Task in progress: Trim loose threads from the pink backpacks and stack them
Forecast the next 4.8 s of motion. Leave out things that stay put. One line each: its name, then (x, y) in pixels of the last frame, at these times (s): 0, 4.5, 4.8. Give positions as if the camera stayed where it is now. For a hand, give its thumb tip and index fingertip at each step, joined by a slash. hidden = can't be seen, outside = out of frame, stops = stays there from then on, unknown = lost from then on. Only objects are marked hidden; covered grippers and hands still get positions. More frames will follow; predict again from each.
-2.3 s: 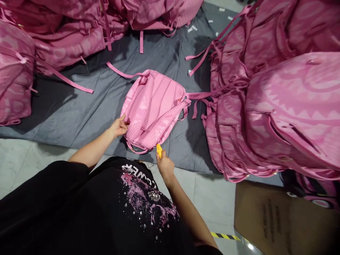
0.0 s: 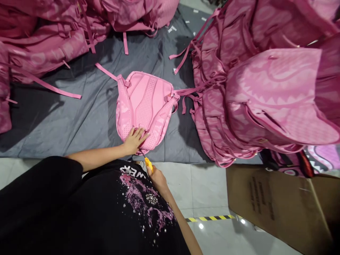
pink patterned backpack: (146, 111) (161, 110) (168, 111)
yellow air blow gun: (149, 165) (157, 132) (160, 138)
left hand: (138, 148)/(147, 133) (173, 111)/(159, 114) (172, 97)/(156, 101)
right hand: (148, 167)/(149, 169) (164, 130)/(155, 132) (166, 132)/(157, 139)

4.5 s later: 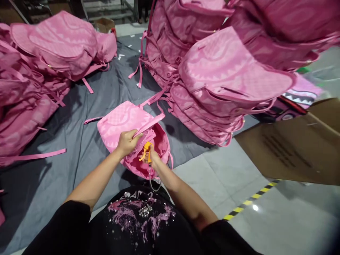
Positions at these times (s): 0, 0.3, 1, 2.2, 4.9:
pink patterned backpack: (133, 138) (139, 136) (144, 134) (133, 134) (120, 142)
yellow air blow gun: (147, 151) (151, 156) (149, 155) (138, 157) hidden
left hand: (143, 135)/(133, 142) (135, 124)/(125, 133) (143, 122)/(131, 129) (151, 135)/(140, 137) (145, 142)/(142, 138)
right hand: (151, 146)/(145, 152) (154, 148)/(149, 158) (150, 150)/(148, 159) (139, 150)/(144, 157) unknown

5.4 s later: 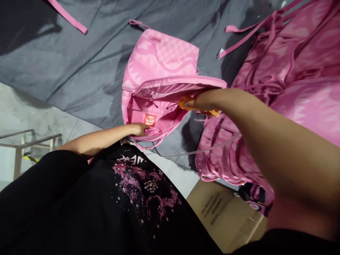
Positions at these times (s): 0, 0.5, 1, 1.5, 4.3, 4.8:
pink patterned backpack: (162, 85) (162, 87) (159, 93) (155, 91) hidden hidden
yellow air blow gun: (189, 103) (187, 111) (174, 119) (173, 106) hidden hidden
left hand: (148, 137)/(150, 128) (141, 135)/(144, 130) (146, 129)/(145, 125) (147, 137)/(145, 138) outside outside
right hand: (181, 106)/(195, 110) (180, 114)/(195, 121) (171, 118)/(187, 125) (168, 110)/(182, 115) unknown

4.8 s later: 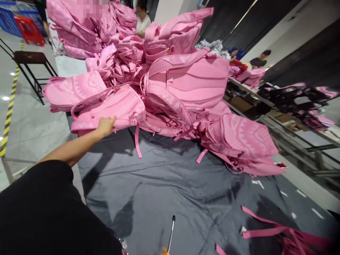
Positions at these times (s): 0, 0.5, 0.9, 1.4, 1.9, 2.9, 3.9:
pink patterned backpack: (109, 111) (144, 194) (159, 232) (158, 224) (159, 230) (159, 226) (166, 229)
left hand: (113, 130)/(115, 119) outside/(163, 243) outside (143, 223)/(142, 212) (131, 203)/(132, 221) outside outside/(153, 244)

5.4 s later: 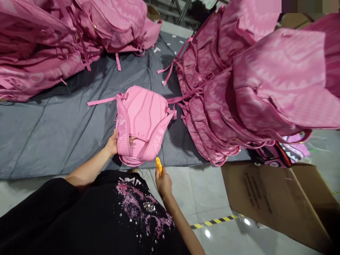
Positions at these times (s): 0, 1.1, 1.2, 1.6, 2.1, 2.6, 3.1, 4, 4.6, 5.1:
pink patterned backpack: (142, 125) (144, 126) (144, 126) (144, 129) (145, 131) (145, 131) (144, 132) (149, 132) (150, 123) (153, 121)
yellow air blow gun: (159, 166) (164, 184) (179, 177) (174, 120) (179, 105) (181, 104) (190, 85) (176, 142) (165, 185) (158, 179)
left hand: (116, 129)/(132, 135) (123, 131)/(134, 135) (123, 131)/(135, 135) (124, 133)/(135, 137) (126, 134)/(136, 139) (126, 135)/(136, 140) (126, 135)/(135, 139) (138, 138)/(144, 140) (157, 162)/(163, 147) (162, 152)/(167, 146)
right hand: (158, 170)/(159, 171) (164, 187)/(158, 188) (175, 178)/(168, 181) (172, 124)/(173, 125) (177, 109)/(179, 110) (178, 107)/(180, 109) (187, 88)/(188, 91) unknown

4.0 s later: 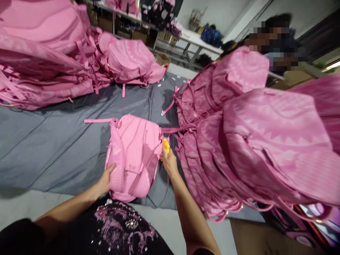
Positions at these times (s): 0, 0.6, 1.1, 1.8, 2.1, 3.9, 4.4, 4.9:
pink patterned backpack: (134, 157) (135, 149) (138, 146) (134, 147) (130, 143) (101, 149) (108, 148) (127, 159)
yellow air blow gun: (157, 175) (135, 229) (128, 217) (147, 216) (141, 213) (154, 173) (148, 199) (133, 182)
left hand: (118, 162)/(125, 165) (132, 195)/(143, 177) (140, 183)/(148, 177) (122, 200)/(123, 193) (129, 175)/(136, 160) (123, 141)/(122, 147) (128, 145)/(126, 149) (135, 147)/(131, 149)

